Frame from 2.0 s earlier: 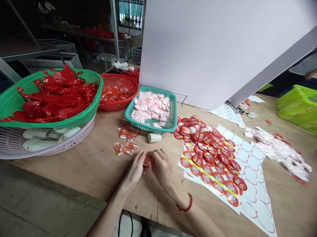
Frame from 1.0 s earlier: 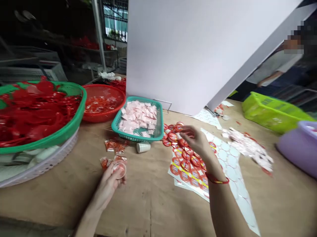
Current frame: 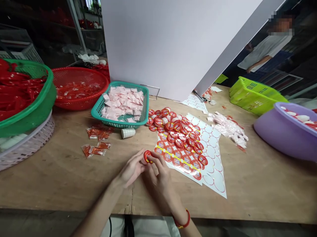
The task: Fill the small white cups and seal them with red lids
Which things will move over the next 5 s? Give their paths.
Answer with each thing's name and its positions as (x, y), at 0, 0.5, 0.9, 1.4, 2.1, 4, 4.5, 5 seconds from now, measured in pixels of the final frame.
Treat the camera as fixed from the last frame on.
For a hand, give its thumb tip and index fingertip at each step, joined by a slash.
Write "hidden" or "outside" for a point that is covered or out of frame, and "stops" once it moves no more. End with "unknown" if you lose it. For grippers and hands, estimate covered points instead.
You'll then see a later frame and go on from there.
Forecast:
small white cup: (146, 159) (150, 162) (149, 161) (145, 157) hidden (150, 139) stops
red labeled lid: (148, 156) (151, 157) (149, 156) (147, 152) hidden (150, 136) stops
stack of small white cups: (128, 133) (128, 133) (128, 133) (128, 133) (128, 133) (136, 166) (133, 171) (130, 189)
left hand: (147, 155)/(150, 149) (153, 166)/(151, 155) (149, 163)/(151, 155) (141, 154)/(143, 147) (126, 139)/(123, 131) (127, 158)/(131, 161) (129, 162)/(134, 164) (125, 169)/(130, 176)
right hand: (151, 164)/(146, 157) (152, 168)/(151, 157) (150, 167)/(152, 155) (148, 162)/(149, 154) (151, 134)/(153, 132) (124, 169)/(127, 160) (131, 175)/(127, 166) (126, 197)/(120, 189)

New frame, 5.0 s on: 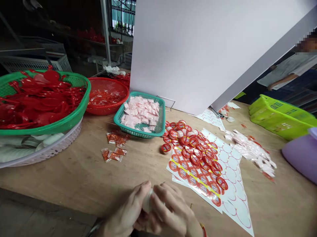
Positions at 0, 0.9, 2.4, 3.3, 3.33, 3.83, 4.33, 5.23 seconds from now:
stack of small white cups: (149, 201) hidden (177, 146) stops
small white cup: hidden (137, 158) (99, 167) (136, 172) (136, 171) (143, 168) (142, 170) hidden
orange sauce packet: hidden (121, 151) (119, 153) (137, 170) (137, 170) (142, 168) (158, 164) (145, 175)
pale pink sachet: hidden hidden (99, 166) hidden hidden hidden (142, 169) hidden
left hand: (145, 179)/(148, 187) (133, 153)/(137, 149) (106, 162)/(104, 162) (137, 160)/(138, 162) (138, 160)/(138, 162) (148, 170)/(147, 163) (150, 170)/(146, 167) unknown
right hand: (151, 210)/(146, 200) (152, 126)/(148, 125) (124, 152)/(124, 152) (141, 167)/(134, 168) (141, 169)/(134, 169) (149, 172)/(144, 164) (160, 164)/(159, 163) (152, 175)/(140, 177)

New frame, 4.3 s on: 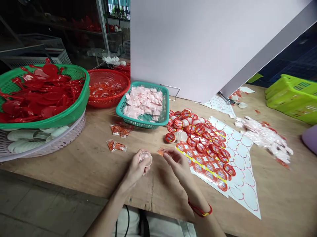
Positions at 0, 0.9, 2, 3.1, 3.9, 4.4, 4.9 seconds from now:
small white cup: (145, 159) hidden (151, 159) (170, 159) (176, 162) (165, 165) (175, 161)
red labeled lid: hidden hidden hidden (172, 157) (176, 156) (169, 165) (178, 167)
orange sauce packet: (161, 153) (149, 163) hidden hidden hidden hidden hidden
right hand: (163, 153)/(163, 152) (155, 163)/(144, 164) (155, 163)/(148, 158) (173, 164)/(170, 158) (178, 165)/(179, 157) (170, 173)/(170, 170) (181, 176)/(198, 159)

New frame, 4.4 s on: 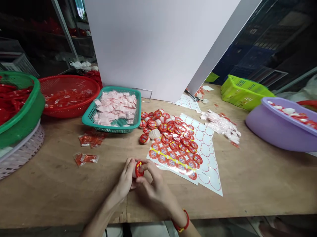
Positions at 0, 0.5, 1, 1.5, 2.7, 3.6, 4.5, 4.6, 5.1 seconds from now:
small white cup: (144, 140) (144, 140) (144, 140) (145, 138) (134, 135) stops
red labeled lid: (144, 138) (144, 138) (144, 138) (145, 136) (131, 137) stops
stack of small white cups: (155, 134) (155, 134) (155, 134) (155, 134) (152, 144) hidden (142, 140) stops
small white cup: (135, 170) (143, 164) (150, 164) hidden hidden hidden hidden hidden hidden
red labeled lid: (139, 169) (145, 170) (151, 170) hidden hidden hidden hidden hidden hidden
small white cup: hidden hidden hidden hidden (122, 177) (85, 174) (115, 166) (115, 164) (98, 167)
pale pink sachet: hidden hidden hidden hidden hidden (128, 118) (119, 162) (116, 161) (98, 165)
left hand: (136, 158)/(139, 163) (148, 170)/(148, 158) (148, 170)/(151, 162) (149, 140)/(146, 131) (118, 161)/(122, 170) (79, 165)/(93, 165) (115, 158)/(120, 157) (116, 159)/(117, 158) (99, 160)/(102, 160)
right hand: (140, 177)/(139, 174) (149, 178)/(161, 158) (155, 173)/(151, 159) (190, 125)/(188, 127) (149, 147)/(149, 147) (129, 116)/(128, 116) (119, 159)/(114, 162) (119, 159)/(113, 159) (105, 178)/(99, 159)

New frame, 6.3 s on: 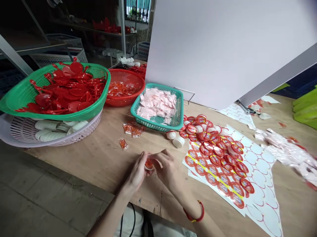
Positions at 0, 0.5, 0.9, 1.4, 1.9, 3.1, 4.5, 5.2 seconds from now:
stack of small white cups: (179, 142) (179, 142) (179, 142) (179, 142) (179, 142) (179, 142) (173, 167) (168, 166)
small white cup: (149, 165) (160, 163) (170, 164) (180, 165) (188, 170) (178, 172) hidden hidden
red labeled lid: hidden hidden hidden (186, 163) (191, 165) (183, 173) hidden hidden
orange sauce packet: (149, 163) (160, 163) (169, 163) hidden hidden hidden hidden hidden
left hand: (148, 151)/(153, 158) (168, 159)/(164, 159) (179, 161)/(174, 161) (186, 161)/(183, 161) (190, 169)/(189, 158) (177, 161)/(179, 162) (178, 171)/(176, 161) (168, 167)/(165, 160)
right hand: (153, 158)/(148, 159) (164, 164)/(157, 165) (201, 148)/(201, 152) (188, 166)/(186, 162) (185, 175)/(189, 164) (183, 184)/(183, 182) (183, 162)/(182, 170) (171, 161)/(173, 167)

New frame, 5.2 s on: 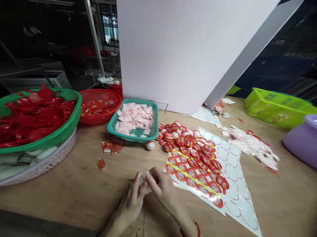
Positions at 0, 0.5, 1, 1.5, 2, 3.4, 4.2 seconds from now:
stack of small white cups: (145, 181) (140, 179) (151, 155) stops
small white cup: hidden hidden (126, 172) (115, 172) hidden (126, 182) (137, 181)
orange sauce packet: (101, 165) (101, 165) (101, 165) (101, 165) (101, 165) (127, 180) (137, 180)
left hand: (145, 182)/(145, 174) (131, 168)/(136, 176) (120, 169)/(128, 168) (108, 166)/(116, 161) unknown
right hand: (146, 175)/(150, 182) (138, 179)/(139, 177) (147, 135)/(147, 133) (131, 126)/(128, 126) (130, 169)/(126, 171) (133, 176)/(126, 182) (143, 177)/(137, 177)

